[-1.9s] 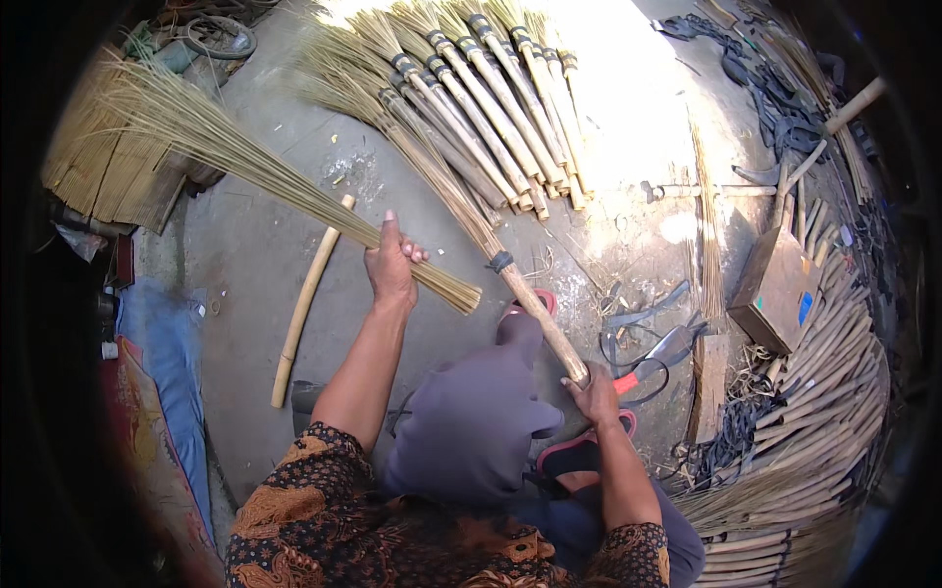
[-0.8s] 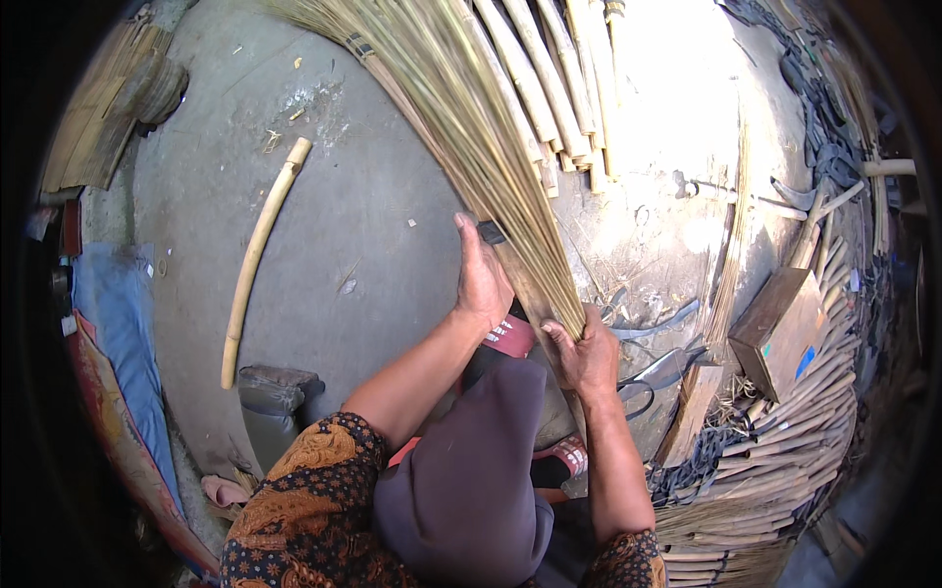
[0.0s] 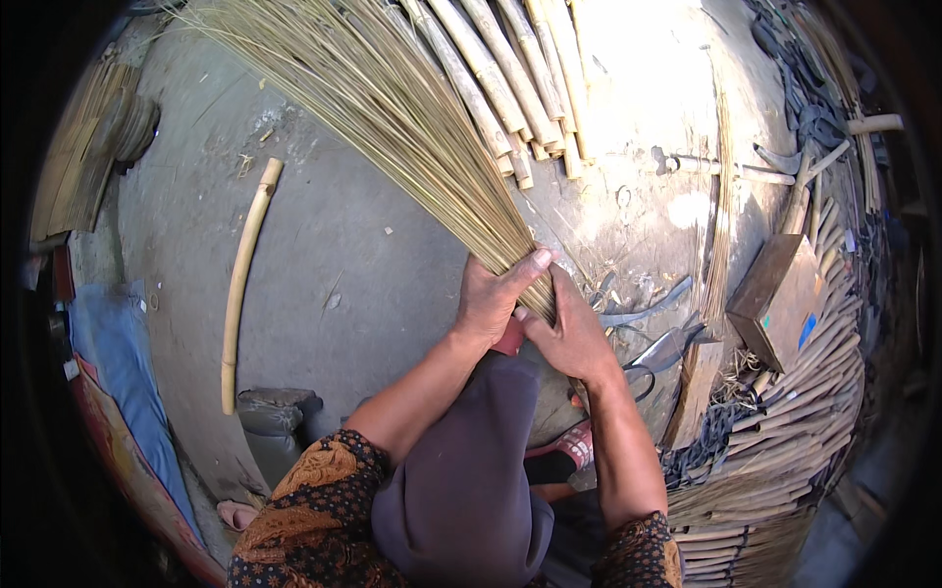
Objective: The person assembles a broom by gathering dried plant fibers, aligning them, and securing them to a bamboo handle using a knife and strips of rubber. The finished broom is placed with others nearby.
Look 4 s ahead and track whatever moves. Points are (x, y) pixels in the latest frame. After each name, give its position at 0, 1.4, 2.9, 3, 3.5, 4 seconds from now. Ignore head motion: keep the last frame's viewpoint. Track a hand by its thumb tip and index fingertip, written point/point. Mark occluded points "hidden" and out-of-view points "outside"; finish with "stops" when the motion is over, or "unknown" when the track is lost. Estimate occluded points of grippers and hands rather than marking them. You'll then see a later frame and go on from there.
bundle of dried plant fibers: (434, 169) (443, 182) (448, 181) (446, 181) (457, 170) (464, 165)
left hand: (541, 259)/(518, 223) (542, 259)/(528, 238) (539, 255)/(532, 243) (541, 256)/(536, 243) (522, 235)/(507, 214) (501, 196)/(492, 213)
right hand: (525, 301)/(538, 266) (514, 317)/(528, 280) (509, 315)/(516, 276) (507, 319)/(514, 282) (523, 307)/(529, 280) (520, 305)/(540, 283)

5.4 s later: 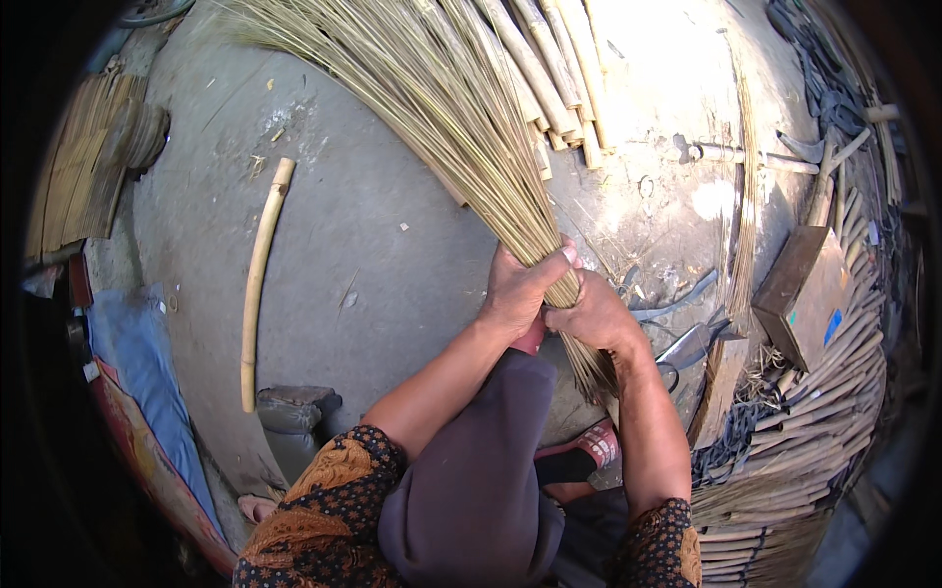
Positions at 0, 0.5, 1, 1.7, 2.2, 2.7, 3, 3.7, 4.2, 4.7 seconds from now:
bundle of dried plant fibers: (483, 169) (479, 165) (473, 166) (473, 165) (500, 170) (524, 163) (516, 168) (542, 181) (536, 178) (538, 189)
left hand: (572, 253)/(567, 236) (570, 251)/(564, 233) (566, 245)/(554, 228) (582, 280)/(563, 225) (618, 344)/(615, 274) (620, 291)/(611, 267) (611, 300)/(600, 277) (616, 308)/(611, 273) (619, 309)/(612, 289) (619, 314)/(617, 297)
right hand: (545, 319)/(546, 290) (547, 304)/(557, 269) (543, 306)/(555, 275) (556, 331)/(561, 303) (560, 385)/(565, 346) (551, 353)/(577, 319) (551, 365)/(568, 324) (558, 367)/(570, 327) (562, 350)/(592, 314) (558, 363)/(581, 326)

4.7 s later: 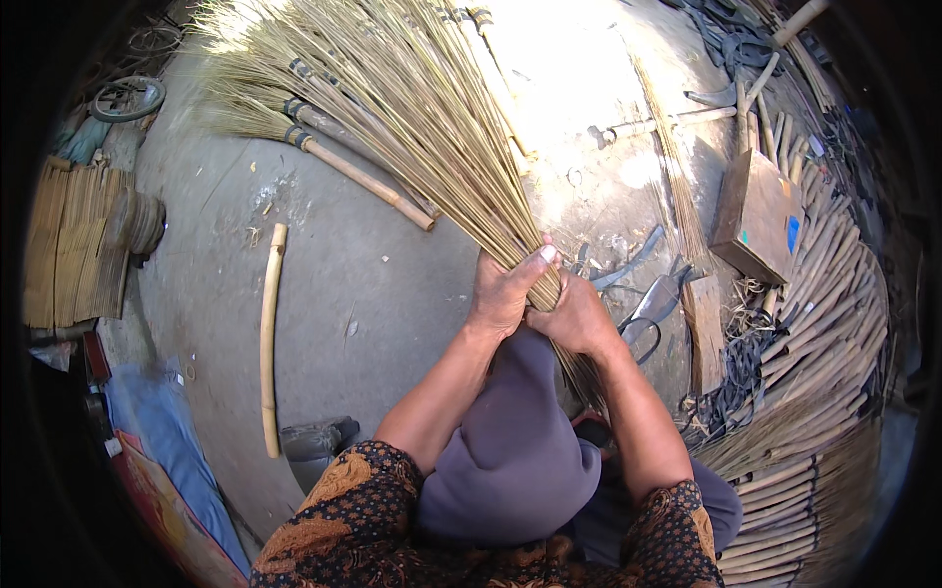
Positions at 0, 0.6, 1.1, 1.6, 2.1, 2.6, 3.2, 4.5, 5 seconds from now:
bundle of dried plant fibers: (464, 184) (457, 181) (470, 296) (517, 302) (513, 305) (478, 317) (468, 324) (500, 318) (537, 313)
bamboo broom handle: hidden hidden (692, 362) (671, 276) (667, 277) (667, 280) (668, 275) (686, 316) (708, 296)
black rubber strip: hidden hidden hidden hidden (610, 372) (568, 314) (544, 316) (566, 334) (544, 351)
left hand: (546, 249)/(543, 240) (540, 249)/(538, 225) (511, 327)/(509, 290) (507, 321)/(497, 300) (516, 317)/(506, 301) (517, 314)/(512, 311) (529, 328)/(523, 307) (541, 338)/(532, 312) (567, 336)/(542, 322)
right hand: (520, 313)/(535, 284) (528, 311)/(540, 285) (550, 325)/(549, 306) (598, 306)/(612, 294) (629, 371)/(624, 360) (566, 317)/(558, 322) (549, 325)/(538, 339) (580, 343)/(567, 353) (537, 387)/(525, 394)

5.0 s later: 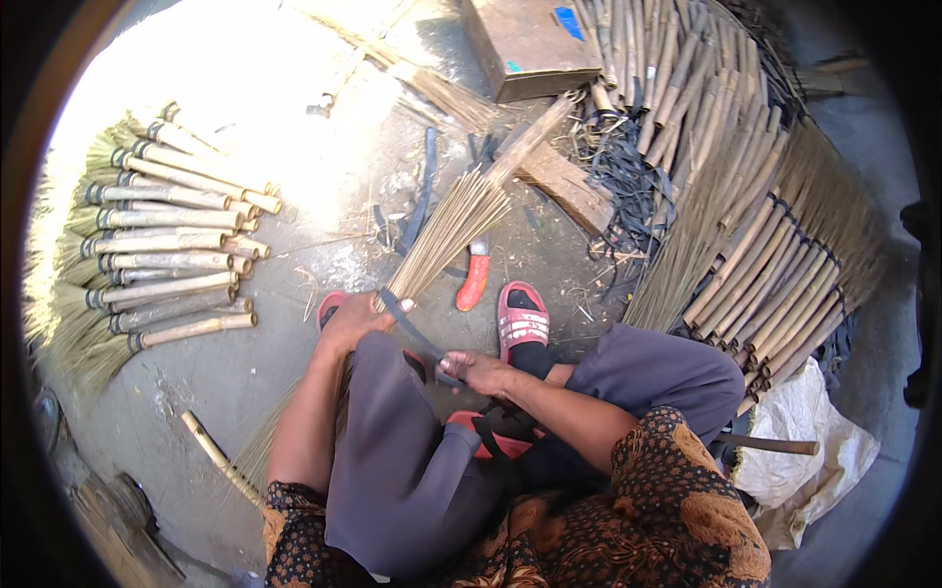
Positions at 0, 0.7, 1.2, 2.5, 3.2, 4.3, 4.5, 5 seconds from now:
bundle of dried plant fibers: (375, 312) (360, 341) (356, 334) (364, 328) (365, 320) (359, 334) (359, 328) (343, 359)
bamboo broom handle: (518, 151) (517, 190) (518, 180) (510, 192) (511, 199) (509, 209) (511, 210) (518, 226)
black rubber strip: (412, 332) (404, 307) (410, 297) (401, 302) hidden hidden hidden hidden
knife with red handle: (480, 247) (480, 247) (480, 247) (480, 247) (490, 251) (511, 271) (499, 287) (480, 308)
left hand: (411, 309)/(391, 310) (420, 326)/(391, 307) (421, 309)/(393, 296) (430, 313)/(399, 298) (421, 313)/(399, 283) (421, 307)/(404, 284) (422, 314)/(410, 293) (442, 323)/(430, 307)
right hand: (438, 363)/(434, 377) (395, 303)/(389, 290) (427, 318)/(429, 320) (407, 331)/(408, 335) (473, 278)/(497, 271) (510, 295)/(514, 295) (512, 292)/(519, 292) (508, 319)/(512, 319)

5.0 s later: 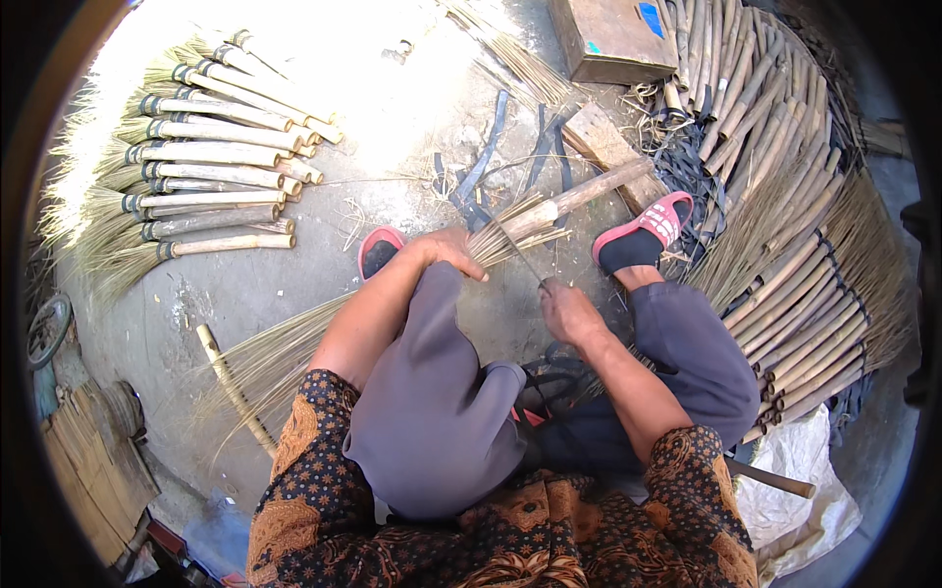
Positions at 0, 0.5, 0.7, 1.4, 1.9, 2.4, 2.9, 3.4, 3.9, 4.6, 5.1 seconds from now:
bundle of dried plant fibers: (375, 294) (368, 293) (365, 292) (359, 291) (360, 295) (354, 294) (358, 293) (353, 287) (350, 291) (341, 299) (340, 299)
bamboo broom handle: (574, 198) (572, 200) (570, 195) (560, 192) (570, 186) (560, 190) (568, 185) (562, 180) stops
knife with red handle: (527, 263) (536, 263) (533, 263) (527, 265) (564, 253) (515, 266) (546, 251) (554, 240) (510, 256) (518, 259) (517, 264)
left hand: (482, 277)/(472, 261) (468, 274)/(465, 256) (471, 273)/(468, 254) (464, 267)/(458, 241) (470, 269)/(469, 248) (470, 268)/(462, 246) (474, 265)/(471, 250) (462, 262)/(448, 227) (465, 267)/(459, 235) (470, 266)/(476, 241) (467, 267)/(467, 249)
right hand: (548, 286)/(552, 288) (558, 277)/(563, 278) (543, 288)/(548, 289) (540, 285)/(545, 285) (570, 272)/(576, 272) (534, 288)/(540, 289) (563, 277)/(568, 273) (549, 267)/(549, 267) (521, 284)/(528, 288) stops

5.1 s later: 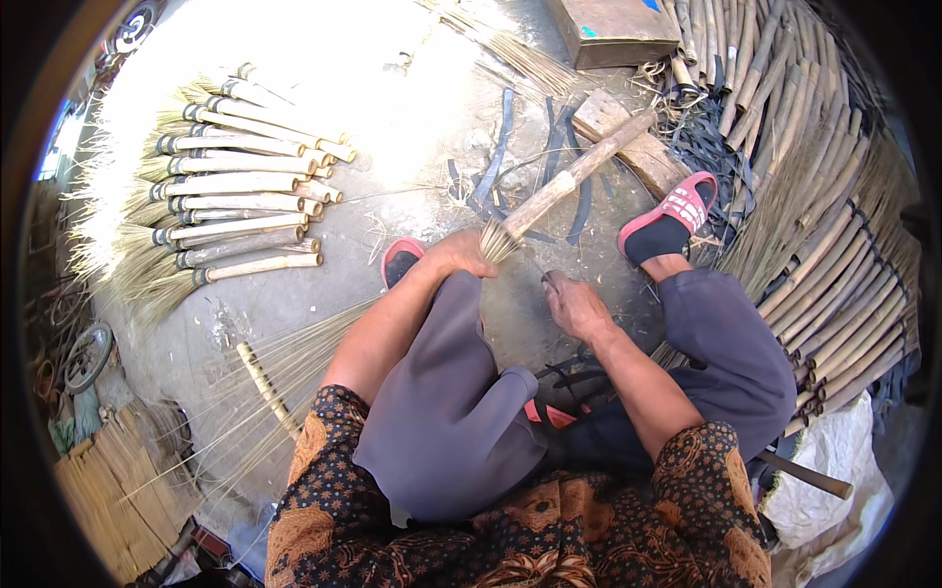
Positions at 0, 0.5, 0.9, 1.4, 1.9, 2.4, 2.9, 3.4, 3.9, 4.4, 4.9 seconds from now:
bundle of dried plant fibers: (368, 312) (369, 313) (367, 310) (363, 313) (370, 316) (360, 320) (360, 319) (367, 318) (364, 318) (375, 326) (385, 332)
knife with red handle: (536, 265) (527, 254) (533, 253) (537, 249) (516, 261) (526, 259) (529, 267) (521, 262) (526, 265) (522, 261) (544, 268)
left hand: (490, 271)/(490, 252) (483, 268)/(463, 233) (494, 272)/(493, 257) (494, 270)/(486, 249) (480, 271)/(462, 246) (490, 275)/(488, 254) (488, 273)/(482, 252) (489, 275)/(456, 236) (484, 272)/(484, 268) (485, 270)/(493, 278) (486, 272)/(489, 278)
right hand: (551, 283)/(555, 282) (543, 281)/(546, 281) (545, 283)/(550, 285) (548, 282)/(553, 283) (537, 289)/(542, 288) (544, 287)/(548, 284) (544, 285)/(548, 282) (538, 287)/(542, 286) (541, 285)/(546, 282) (535, 295)/(539, 288) (494, 268)/(458, 227)

